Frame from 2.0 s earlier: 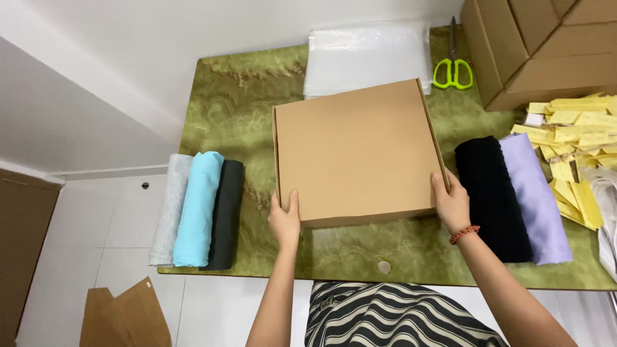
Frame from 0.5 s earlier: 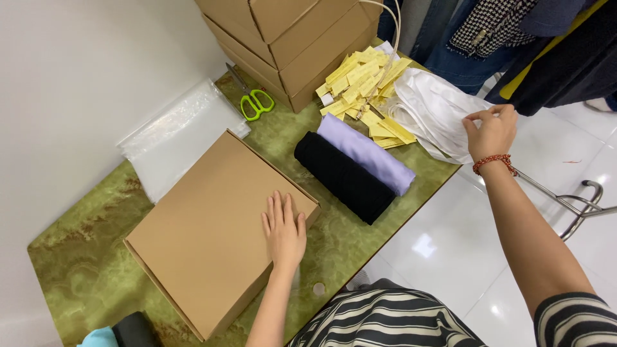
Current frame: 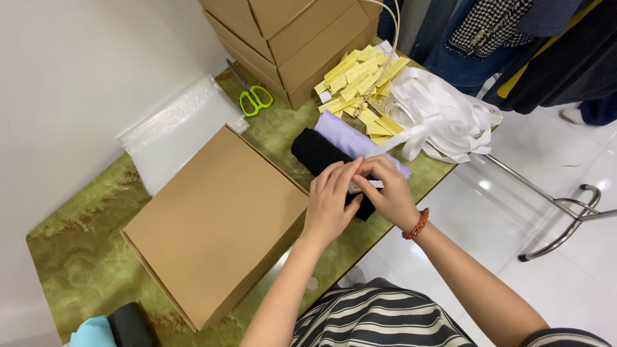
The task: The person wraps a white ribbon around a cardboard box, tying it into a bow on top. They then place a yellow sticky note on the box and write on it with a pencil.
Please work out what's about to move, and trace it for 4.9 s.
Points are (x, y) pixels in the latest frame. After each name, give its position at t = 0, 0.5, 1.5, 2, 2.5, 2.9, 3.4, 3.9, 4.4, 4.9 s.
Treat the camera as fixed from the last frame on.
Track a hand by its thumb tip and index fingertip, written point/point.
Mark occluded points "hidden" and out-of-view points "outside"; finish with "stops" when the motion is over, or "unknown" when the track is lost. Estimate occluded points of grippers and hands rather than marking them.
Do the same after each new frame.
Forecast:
long white ribbon: (395, 143) (348, 194) (282, 275) (281, 325) (295, 346) outside outside outside outside outside
left hand: (359, 197)/(359, 158) (195, 219)/(221, 216) outside outside outside outside outside outside outside outside
right hand: (354, 177)/(356, 174) (360, 192)/(369, 167) (318, 243)/(322, 233) outside outside outside outside outside outside outside

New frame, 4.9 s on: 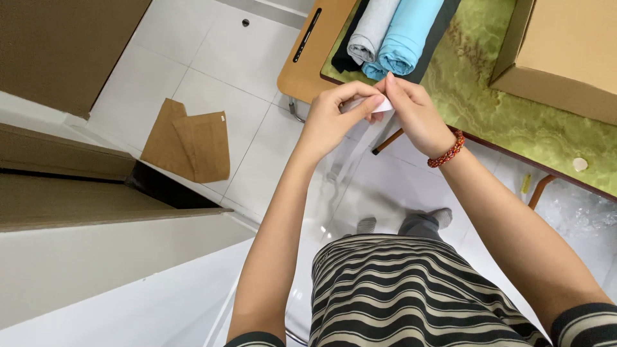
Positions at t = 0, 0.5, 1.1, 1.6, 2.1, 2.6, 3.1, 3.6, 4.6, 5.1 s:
brown cardboard box: (569, 48) (569, 48) (569, 48) (569, 48) (569, 48) (569, 48) (603, 47) (615, 43) outside outside
long white ribbon: (383, 104) (424, 95) outside outside outside outside outside outside outside outside
left hand: (386, 100)/(390, 98) (417, 91)/(419, 91) (557, 64)/(542, 74) (562, 25)/(548, 35) (531, 21)/(520, 29) (524, 2)/(515, 14) (511, 8)/(503, 21) outside/(499, 8) outside outside
right hand: (380, 73)/(360, 102) (431, 87)/(443, 105) outside outside outside outside outside outside outside outside

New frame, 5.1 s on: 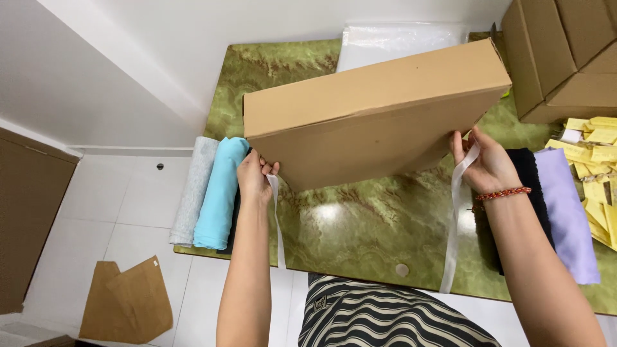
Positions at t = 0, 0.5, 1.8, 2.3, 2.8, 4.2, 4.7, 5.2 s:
long white ribbon: (459, 175) (435, 164) (376, 175) (360, 181) stops
left hand: (258, 147)/(260, 163) (289, 178)/(289, 174) (378, 173)/(373, 174) (365, 183)/(369, 186) (359, 189)/(359, 186) (330, 195)/(348, 188) (328, 47)/(354, 48) outside
right hand: (474, 125)/(470, 129) (437, 158)/(419, 161) (370, 193)/(372, 189) (349, 182)/(352, 179) (356, 172)/(353, 180) (370, 177)/(372, 175) (371, 180)/(374, 187) (373, 182)/(376, 188)

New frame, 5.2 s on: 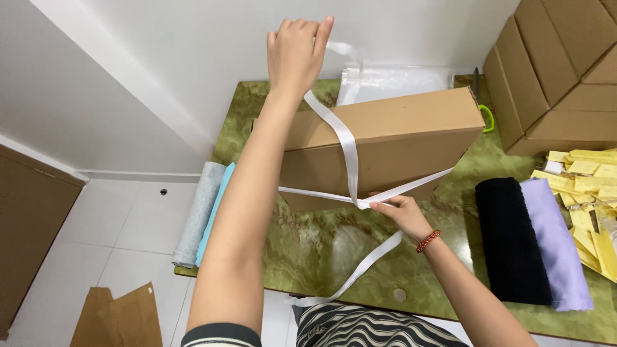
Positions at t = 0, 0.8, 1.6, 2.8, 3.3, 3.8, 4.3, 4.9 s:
brown cardboard box: (368, 147) (368, 147) (368, 147) (368, 147) (368, 147) (372, 147) (361, 141) (344, 192)
long white ribbon: (361, 202) (367, 197) (367, 198) (361, 183) (359, 185) (361, 187) (354, 179) (302, 238)
left hand: (329, 21)/(320, 45) (366, 165)/(358, 167) (358, 141)/(348, 141) (353, 119)/(340, 97) (375, 133)/(351, 95) (374, 150)/(356, 107) (345, 127)/(332, 88) (250, 208)/(267, 134)
right hand: (371, 204)/(374, 210) (374, 205)/(376, 208) (379, 201)/(380, 201) (356, 198)/(352, 203) (352, 198)/(349, 207) (353, 213)/(348, 213) (363, 218)/(361, 224) (389, 178)/(389, 186)

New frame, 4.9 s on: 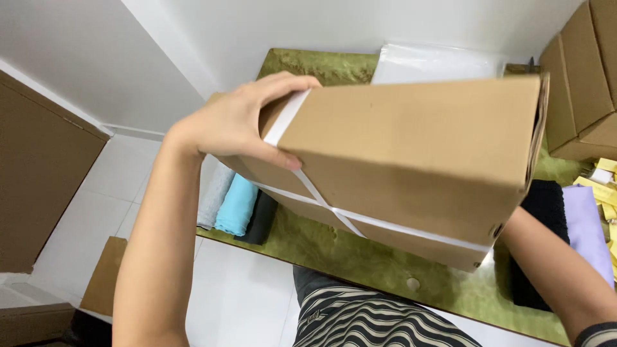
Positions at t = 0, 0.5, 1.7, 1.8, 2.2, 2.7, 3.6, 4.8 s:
brown cardboard box: (381, 169) (376, 192) (393, 167) stops
long white ribbon: (333, 209) (364, 151) (385, 170) (386, 169) (393, 170) (391, 169) (389, 164) (390, 170)
left hand: (296, 166)/(320, 91) (336, 220)/(360, 169) (398, 217)/(392, 199) (394, 211)/(392, 198) (386, 201)/(376, 180) (388, 172)/(382, 167) (377, 76)/(377, 69) (311, 163)/(310, 170)
right hand: (426, 161)/(425, 169) (403, 94)/(394, 91) (389, 176)/(377, 166) (386, 188)/(378, 175) (394, 205)/(388, 199) (388, 204)/(381, 204) (390, 203)/(383, 205) (471, 181)/(474, 166)

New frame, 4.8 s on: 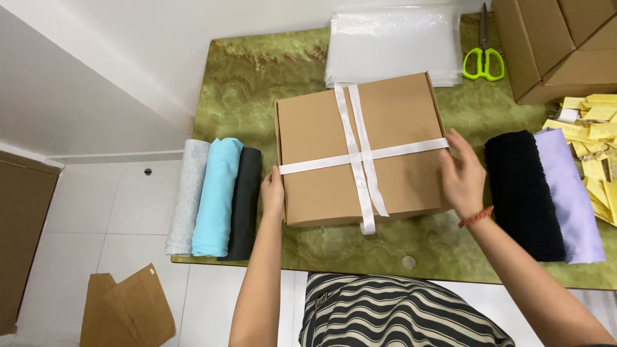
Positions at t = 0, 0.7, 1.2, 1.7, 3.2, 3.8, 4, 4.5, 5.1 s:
brown cardboard box: (362, 150) (368, 152) (374, 164) stops
long white ribbon: (361, 157) (361, 157) (361, 157) (366, 157) (365, 164) (367, 170) (365, 170) (367, 172) (370, 178)
left hand: (280, 163)/(281, 169) (278, 165)/(290, 171) (303, 160)/(287, 155) (374, 179)/(356, 166) (368, 172)/(354, 159) (359, 175)/(357, 157) (355, 178)/(351, 155) (357, 169)/(344, 160) (364, 157)/(357, 158)
right hand: (446, 152)/(447, 136) (449, 137)/(441, 149) (456, 109)/(456, 102) (365, 113)/(360, 88) (358, 87)/(354, 88) (363, 101)/(356, 101) (366, 110)/(360, 104) (376, 162)/(372, 167) (380, 196)/(376, 203)

